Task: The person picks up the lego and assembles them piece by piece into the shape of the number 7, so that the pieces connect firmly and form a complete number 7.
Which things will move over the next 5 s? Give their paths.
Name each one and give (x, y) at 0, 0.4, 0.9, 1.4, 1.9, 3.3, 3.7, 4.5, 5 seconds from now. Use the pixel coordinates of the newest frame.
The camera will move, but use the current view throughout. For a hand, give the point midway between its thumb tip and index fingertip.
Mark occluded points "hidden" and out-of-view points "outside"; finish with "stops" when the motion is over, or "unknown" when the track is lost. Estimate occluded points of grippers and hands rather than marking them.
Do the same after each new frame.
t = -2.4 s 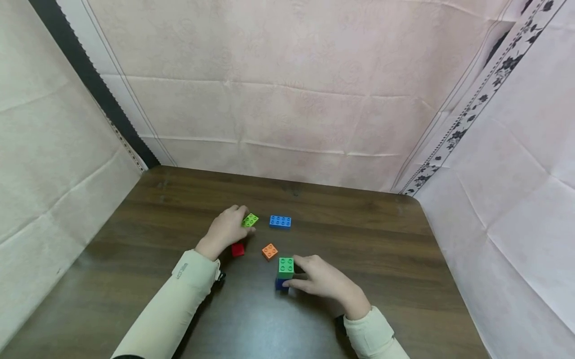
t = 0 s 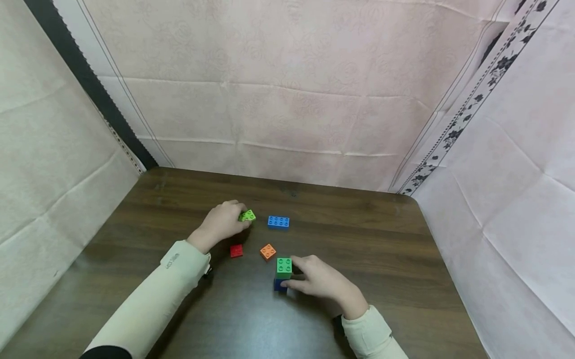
lime green 2x4 brick: (248, 215) (257, 220) (264, 225) (275, 236) (280, 251) (283, 258) stops
left hand: (247, 218) (257, 222) (267, 227) (278, 239) (288, 253) (287, 261) stops

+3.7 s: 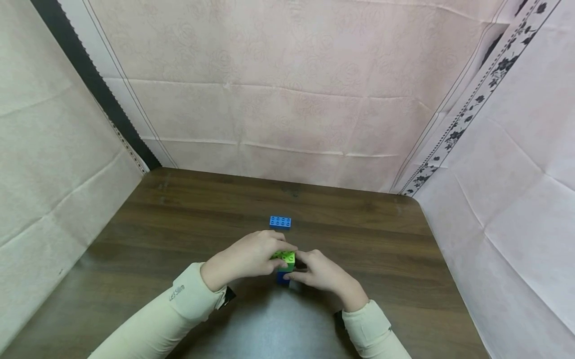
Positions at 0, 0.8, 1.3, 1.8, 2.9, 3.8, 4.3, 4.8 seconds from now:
left hand: (289, 259) (289, 259) (290, 259) (290, 259) (290, 259) (289, 259) (290, 259) (279, 248)

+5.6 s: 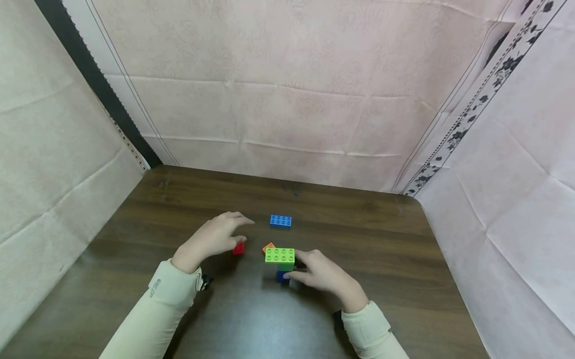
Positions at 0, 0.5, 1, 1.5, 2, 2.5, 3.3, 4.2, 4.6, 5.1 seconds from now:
red 2x2 brick: (239, 248) (238, 248) (238, 246) (239, 245) (242, 238) (244, 237) (256, 246) (258, 251) stops
left hand: (248, 233) (239, 244) (237, 249) (240, 248) (245, 240) (248, 240) (260, 250) (263, 255) stops

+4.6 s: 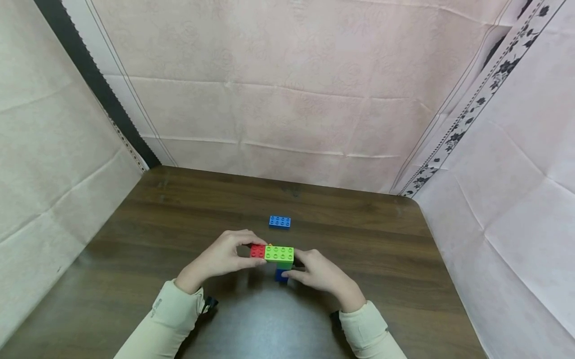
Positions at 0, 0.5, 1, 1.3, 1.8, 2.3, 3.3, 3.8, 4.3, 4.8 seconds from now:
right hand: (279, 266) (279, 266) (279, 267) (279, 267) (286, 267) (289, 240) (280, 224) stops

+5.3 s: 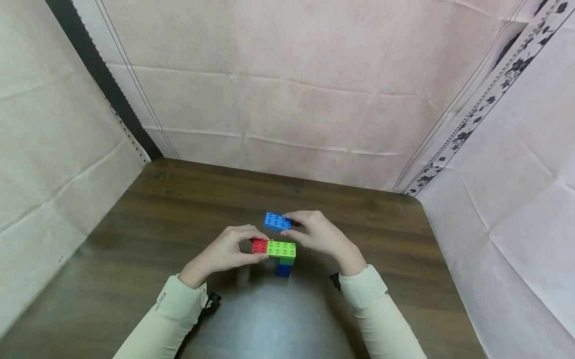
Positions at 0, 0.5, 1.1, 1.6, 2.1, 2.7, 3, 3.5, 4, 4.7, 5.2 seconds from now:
light blue 2x4 brick: (279, 222) (277, 228) (274, 237) (272, 242) (269, 244) stops
right hand: (280, 227) (279, 233) (277, 243) (275, 247) (273, 248) stops

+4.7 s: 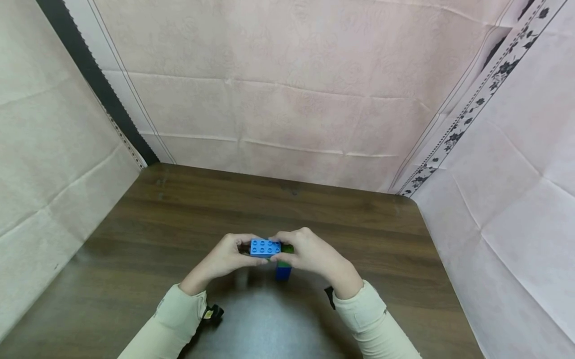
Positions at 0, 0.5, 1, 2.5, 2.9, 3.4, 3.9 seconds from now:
left hand: (265, 254) (264, 251) (262, 241) (269, 242) (272, 245) (273, 251) (274, 251)
right hand: (268, 252) (268, 252) (268, 252) (278, 257) (278, 257) (277, 256) (280, 241)

